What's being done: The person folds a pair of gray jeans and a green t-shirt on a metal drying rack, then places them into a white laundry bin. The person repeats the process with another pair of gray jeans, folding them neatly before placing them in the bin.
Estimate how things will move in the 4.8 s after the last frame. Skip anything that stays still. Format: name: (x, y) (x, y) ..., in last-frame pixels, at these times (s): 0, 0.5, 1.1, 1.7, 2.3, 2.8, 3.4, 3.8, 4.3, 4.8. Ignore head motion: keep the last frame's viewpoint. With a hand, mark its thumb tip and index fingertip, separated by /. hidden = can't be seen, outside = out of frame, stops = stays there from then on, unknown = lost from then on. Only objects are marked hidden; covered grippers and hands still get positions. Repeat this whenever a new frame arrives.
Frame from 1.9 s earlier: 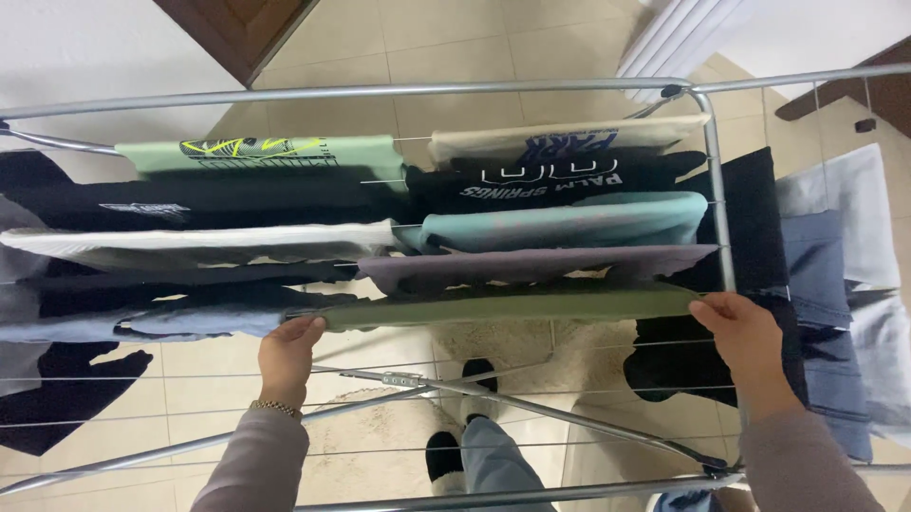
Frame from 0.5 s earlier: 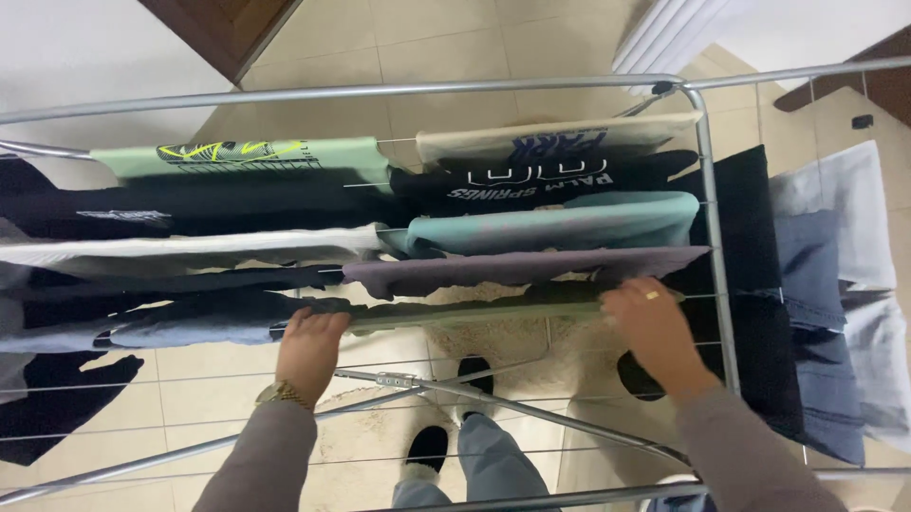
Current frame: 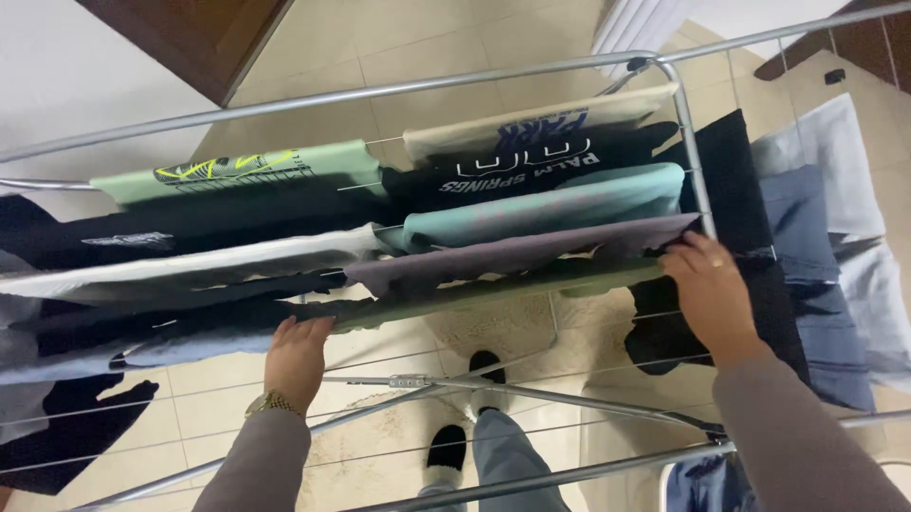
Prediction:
olive green t-shirt: (498, 293) (515, 268) stops
blue-gray elastic-waist jeans: (705, 486) (705, 486) (705, 486) (705, 486) (705, 486) (705, 486) (705, 486) outside outside outside
left hand: (310, 342)/(331, 321) (318, 345)/(324, 305) (358, 389)/(348, 346) (488, 475)/(500, 432) outside/(673, 497) outside outside/(824, 511) outside outside outside
right hand: (677, 275)/(663, 260) (691, 285)/(678, 255) (693, 387)/(697, 352) outside outside outside outside outside outside outside

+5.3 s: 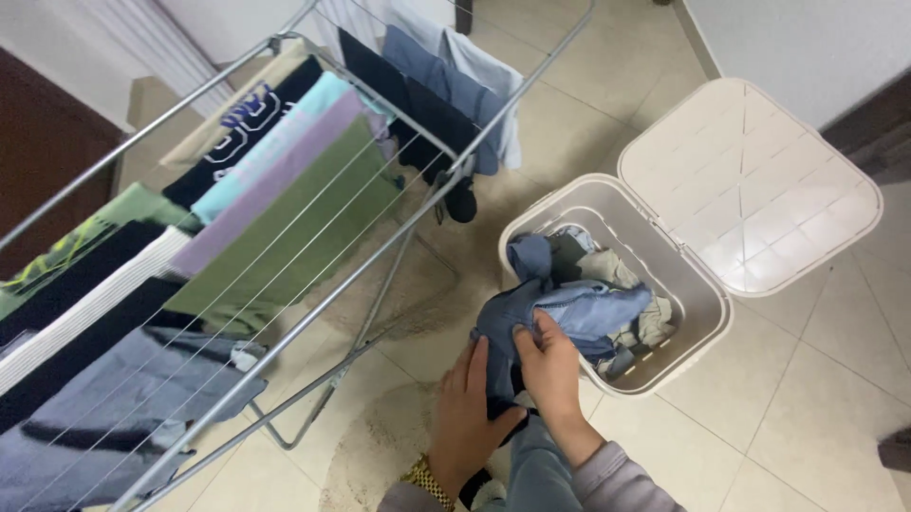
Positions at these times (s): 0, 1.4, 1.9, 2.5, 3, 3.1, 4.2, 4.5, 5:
blue-gray elastic-waist jeans: (534, 320) (289, 452) (95, 487) outside outside outside outside outside outside
left hand: (523, 412)/(483, 340) (126, 440)/(145, 388) outside unknown
right hand: (520, 327)/(518, 333) (186, 403)/(239, 368) (45, 452)/(63, 384) (172, 465)/(175, 444) (76, 446)/(107, 449) (66, 445)/(98, 448) outside outside outside

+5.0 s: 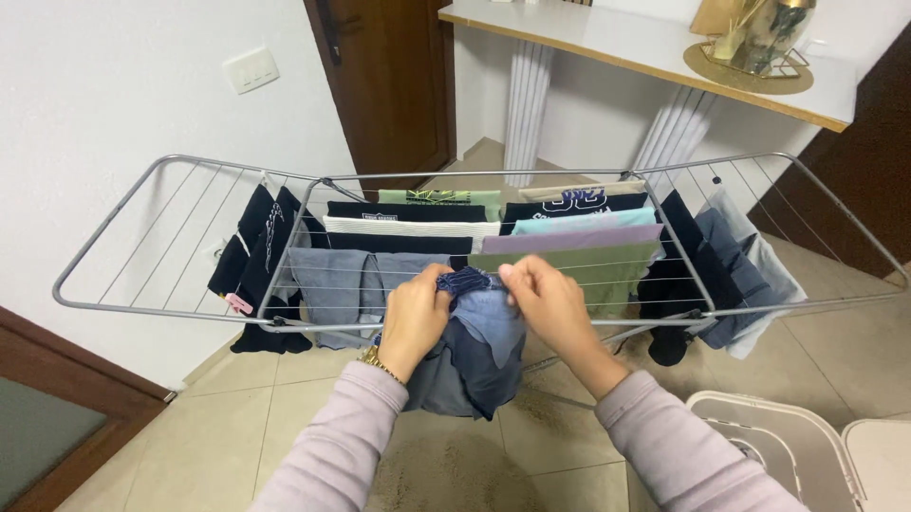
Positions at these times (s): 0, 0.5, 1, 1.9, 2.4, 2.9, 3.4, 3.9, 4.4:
blue-gray elastic-waist jeans: (470, 348) (478, 392) (508, 382) (475, 398) (443, 400) (455, 474) (463, 436) (442, 386) (449, 377)
left hand: (442, 291)/(451, 275) (496, 315)/(482, 286) (463, 346)/(466, 292) (415, 411)/(420, 368) (359, 351)/(346, 346) outside (380, 416)/(373, 402) (367, 391)/(356, 376) (355, 364)/(343, 349)
right hand: (497, 272)/(506, 287) (484, 309)/(485, 290) (494, 292)/(495, 285) (560, 364)/(558, 358) (515, 322)/(518, 320) (554, 475)/(547, 476) (518, 345)/(504, 330) (517, 329)/(507, 316) (519, 299)/(515, 286)

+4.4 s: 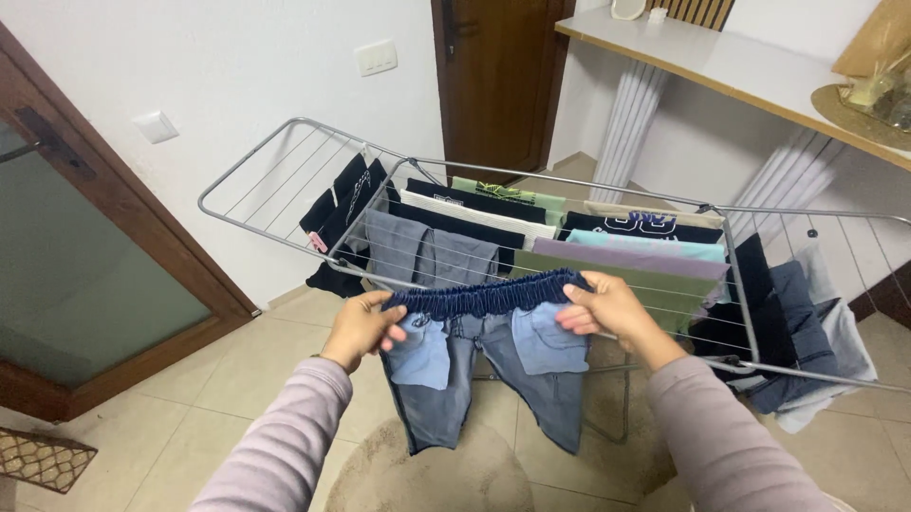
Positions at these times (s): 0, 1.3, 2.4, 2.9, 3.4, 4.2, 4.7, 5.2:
blue-gray elastic-waist jeans: (484, 344) (465, 370) (411, 287) (426, 267) (430, 300) (433, 319) stops
left hand: (406, 311)/(398, 298) (379, 386)/(389, 360) (316, 286)/(333, 265) (359, 258)/(367, 237) (378, 279)/(387, 256) (390, 288)/(395, 269) (397, 276)/(401, 253) (403, 272)/(401, 254)
right hand: (564, 288)/(564, 278) (560, 395)/(547, 372) (489, 315)/(496, 301) (483, 271)/(492, 254) (480, 291)/(485, 270) (480, 305)/(489, 288) stops

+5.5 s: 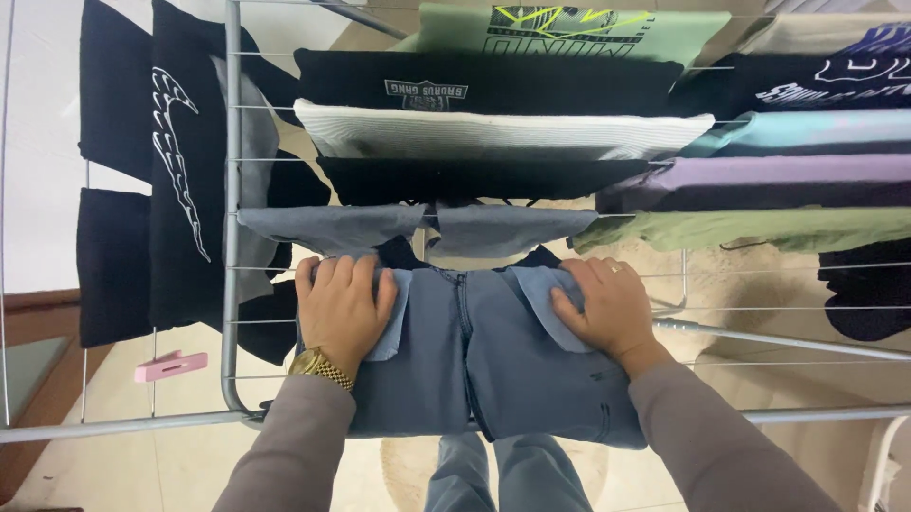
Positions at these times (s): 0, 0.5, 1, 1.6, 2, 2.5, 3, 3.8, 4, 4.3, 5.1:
blue-gray elastic-waist jeans: (470, 348) (467, 345) (457, 348) (453, 364) (461, 374) (454, 380) (473, 457) outside outside outside outside
left hand: (390, 274)/(373, 265) (384, 275)/(372, 259) (358, 367)/(333, 331) (288, 476)/(271, 473) (335, 480)/(299, 418) outside/(344, 483) outside outside outside outside unknown
right hand: (550, 292)/(561, 265) (550, 289)/(561, 264) (580, 318)/(583, 276) (649, 465)/(634, 486) (594, 475)/(594, 443) (589, 490)/(582, 460) outside outside outside outside unknown

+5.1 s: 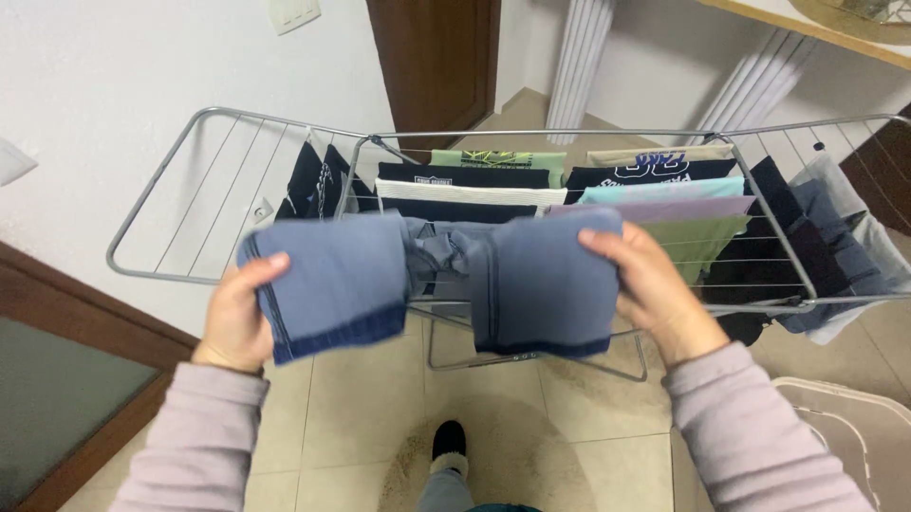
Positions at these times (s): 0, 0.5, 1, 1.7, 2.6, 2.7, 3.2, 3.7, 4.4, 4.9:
blue-gray elastic-waist jeans: (441, 270) (435, 229) (438, 223) (438, 239) (433, 268) (436, 274) (442, 320) (441, 351) (446, 318) (446, 327)
left hand: (289, 258)/(301, 233) (256, 106)/(278, 85) (262, 54)/(282, 36) (308, 133)/(320, 123) (337, 222)/(340, 215) (340, 240)/(344, 233) (351, 341)/(352, 333) (348, 429)/(361, 412) (342, 479)/(344, 484) (396, 381)/(407, 378)
right hand: (574, 230)/(570, 228) (595, 109)/(595, 111) (591, 53)/(599, 60) (553, 134)/(556, 141) (521, 219)/(524, 225) (520, 232)/(521, 236) (520, 323)/(519, 324) (522, 412)/(513, 408) (553, 456)/(548, 451) (550, 369)/(542, 367)

